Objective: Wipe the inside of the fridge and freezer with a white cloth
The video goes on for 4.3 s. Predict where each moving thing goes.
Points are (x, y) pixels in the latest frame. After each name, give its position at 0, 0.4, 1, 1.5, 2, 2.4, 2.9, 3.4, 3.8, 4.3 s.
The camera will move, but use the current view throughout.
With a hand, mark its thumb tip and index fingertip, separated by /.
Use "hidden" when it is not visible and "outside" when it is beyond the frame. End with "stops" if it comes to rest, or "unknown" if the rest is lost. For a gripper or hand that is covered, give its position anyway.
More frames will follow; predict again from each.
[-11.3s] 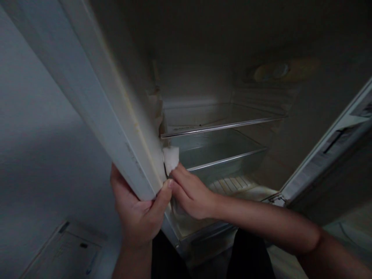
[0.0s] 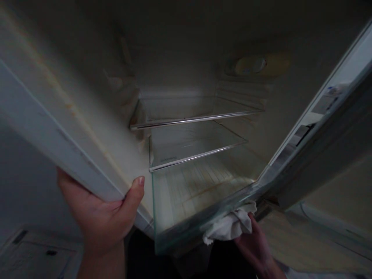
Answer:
white cloth: (230, 225) (276, 235) (180, 206) (175, 206) (206, 174) (216, 176) (185, 213) (243, 179) (184, 228) (224, 193)
clear green-tinted crisper drawer: (203, 198) (203, 209) stops
left hand: (153, 190)/(85, 155) (153, 189)/(85, 158) (149, 184)/(82, 152) (145, 181)/(76, 150) (151, 186)/(71, 155) (148, 187)/(64, 157) (148, 184)/(62, 153) (149, 187)/(62, 154) (151, 191)/(70, 155) (146, 188)/(75, 162)
right hand: (246, 213)/(238, 212) (285, 233)/(275, 228) (193, 210)/(192, 192) (166, 207)/(162, 180) (207, 181)/(202, 167) (216, 184)/(208, 164) (184, 225)/(166, 188) (249, 195)/(226, 169) (177, 252)/(164, 204) (234, 216)/(209, 181)

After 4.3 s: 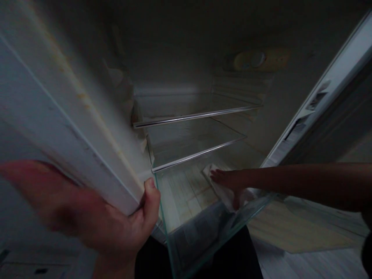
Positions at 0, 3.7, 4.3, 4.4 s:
white cloth: (227, 189) (277, 200) (231, 186) (223, 178)
clear green-tinted crisper drawer: (209, 206) (210, 190) (209, 171) (205, 161)
left hand: (155, 189)/(82, 165) (192, 250)/(194, 250) (215, 217)/(214, 199) (212, 205)/(207, 184)
right hand: (238, 211)/(211, 178) (261, 203)/(272, 187) (218, 201)/(226, 184) (218, 188)/(220, 172)

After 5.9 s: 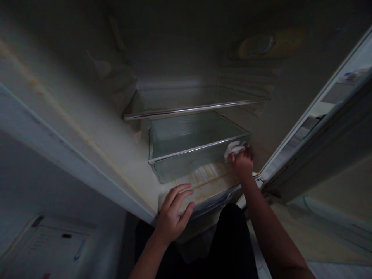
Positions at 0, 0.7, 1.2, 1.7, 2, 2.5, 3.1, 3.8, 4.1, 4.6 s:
white cloth: (234, 151) (169, 185) (226, 165) (169, 196) (225, 168) (195, 186) (209, 184) (214, 186) (240, 209) (348, 251)
left hand: (189, 204)/(193, 194) (193, 218)/(197, 206) (192, 216)/(196, 205) (199, 219)/(205, 209) (193, 211)/(197, 201) (193, 209)/(194, 196) (191, 202)/(193, 193) (201, 205)/(199, 194) (247, 226)/(241, 210) (352, 239)/(343, 235)
right hand: (230, 154)/(241, 148) (166, 199)/(164, 183) (229, 170)/(226, 162) (169, 217)/(166, 200) (226, 176)/(224, 167) (196, 206)/(192, 188) (213, 200)/(208, 185) (218, 197)/(215, 187) (248, 214)/(244, 204) (362, 258)/(363, 253)

